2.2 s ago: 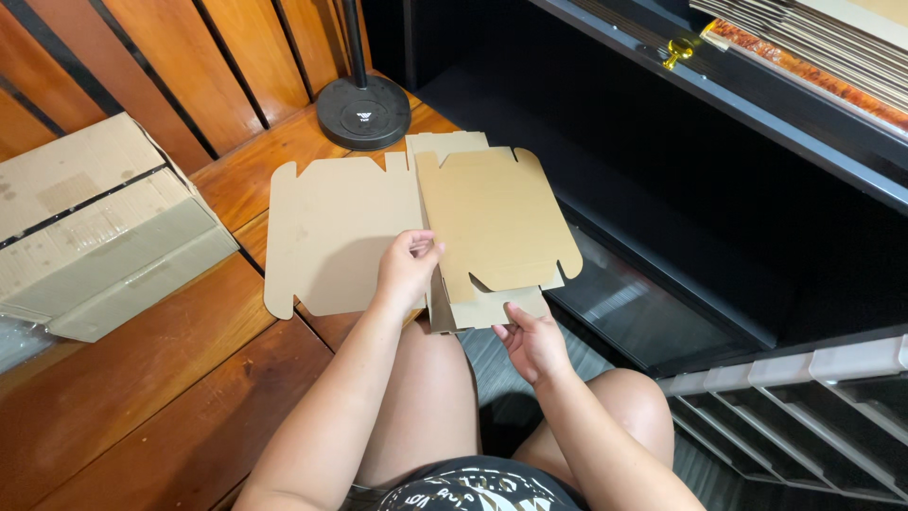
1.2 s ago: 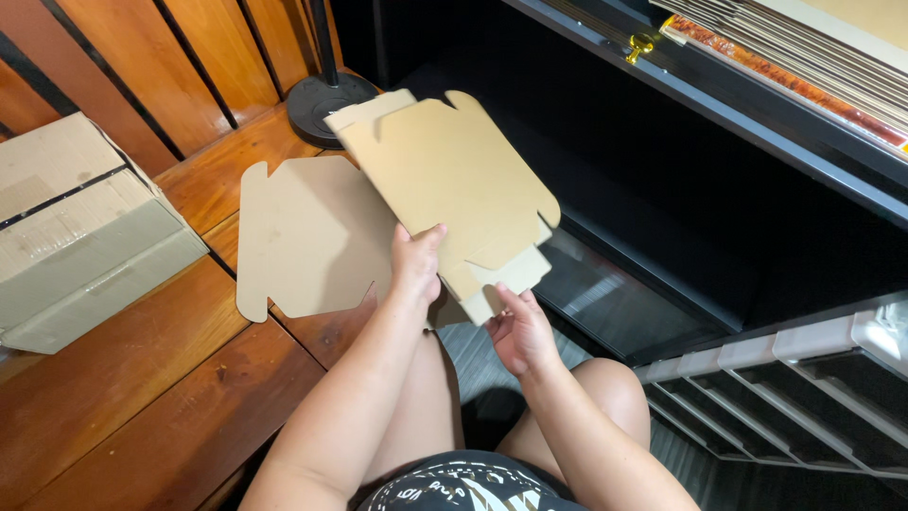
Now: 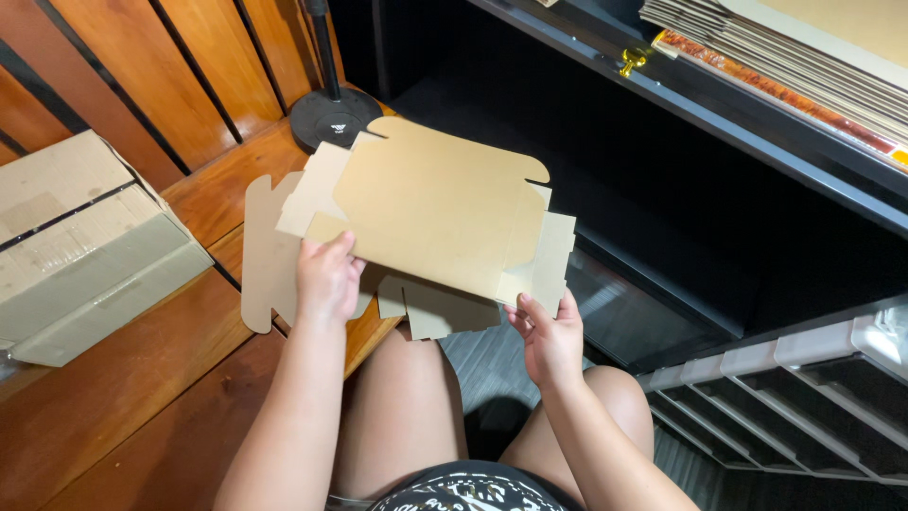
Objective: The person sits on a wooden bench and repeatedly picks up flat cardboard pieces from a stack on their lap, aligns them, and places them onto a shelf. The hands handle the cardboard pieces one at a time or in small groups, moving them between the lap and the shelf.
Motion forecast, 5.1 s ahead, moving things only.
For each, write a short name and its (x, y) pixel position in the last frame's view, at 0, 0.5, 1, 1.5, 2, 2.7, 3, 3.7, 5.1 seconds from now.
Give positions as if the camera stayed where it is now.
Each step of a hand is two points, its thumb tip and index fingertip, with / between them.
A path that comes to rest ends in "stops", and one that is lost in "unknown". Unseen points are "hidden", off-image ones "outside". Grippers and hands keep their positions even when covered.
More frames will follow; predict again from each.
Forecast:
flat die-cut cardboard box blank: (437, 213) (478, 220) (689, 141) (864, 8) (843, 3) (821, 25) (817, 28) (809, 18) (809, 18)
flat die-cut cardboard box blank: (366, 277) (366, 277) (366, 277) (366, 277) (366, 277) (366, 277) (366, 277) (366, 277) (385, 245)
left hand: (355, 233)/(333, 212) (342, 254)/(336, 228) (525, 147)/(510, 141) outside outside outside outside (596, 119)/(582, 88) (282, 309)/(257, 294)
right hand: (522, 292)/(539, 282) (612, 317)/(624, 291) outside outside outside outside outside outside (520, 289)/(517, 279)

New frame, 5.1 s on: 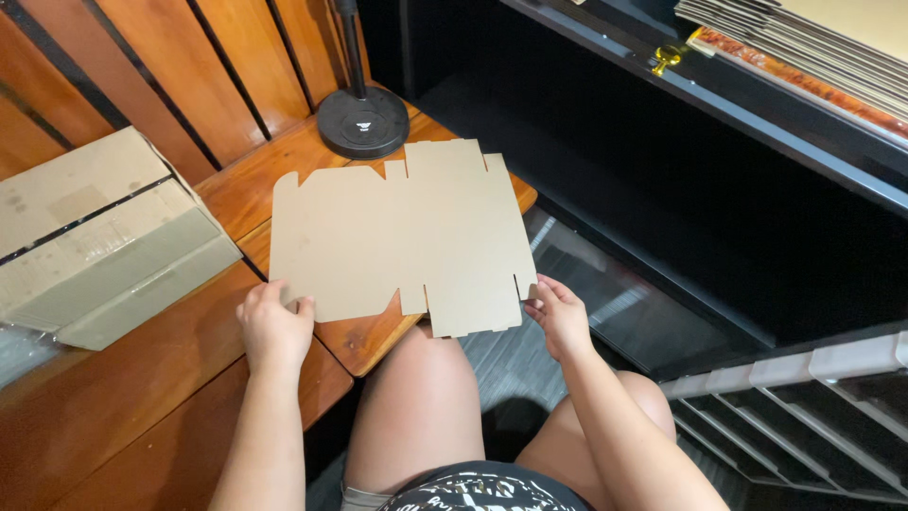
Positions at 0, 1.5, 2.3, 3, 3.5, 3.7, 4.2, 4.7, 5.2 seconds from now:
flat die-cut cardboard box blank: (404, 238) (412, 244) (453, 239) (454, 232) (431, 234) (433, 234) (460, 241) (473, 245) (480, 247)
left hand: (304, 300)/(280, 285) (306, 287)/(288, 282) (367, 279)/(346, 263) (394, 282)/(386, 264) (386, 278)/(382, 258) (390, 276)/(383, 260) (445, 295)/(435, 284) (424, 267)/(395, 239) (410, 265)/(396, 234)
right hand: (538, 287)/(536, 277) (554, 286)/(553, 275) (583, 277)/(589, 270) (512, 273)/(520, 248) (445, 340)/(447, 318) (445, 345)/(445, 312) (478, 323)/(486, 297) (511, 317)/(521, 294) (525, 314)/(540, 288)

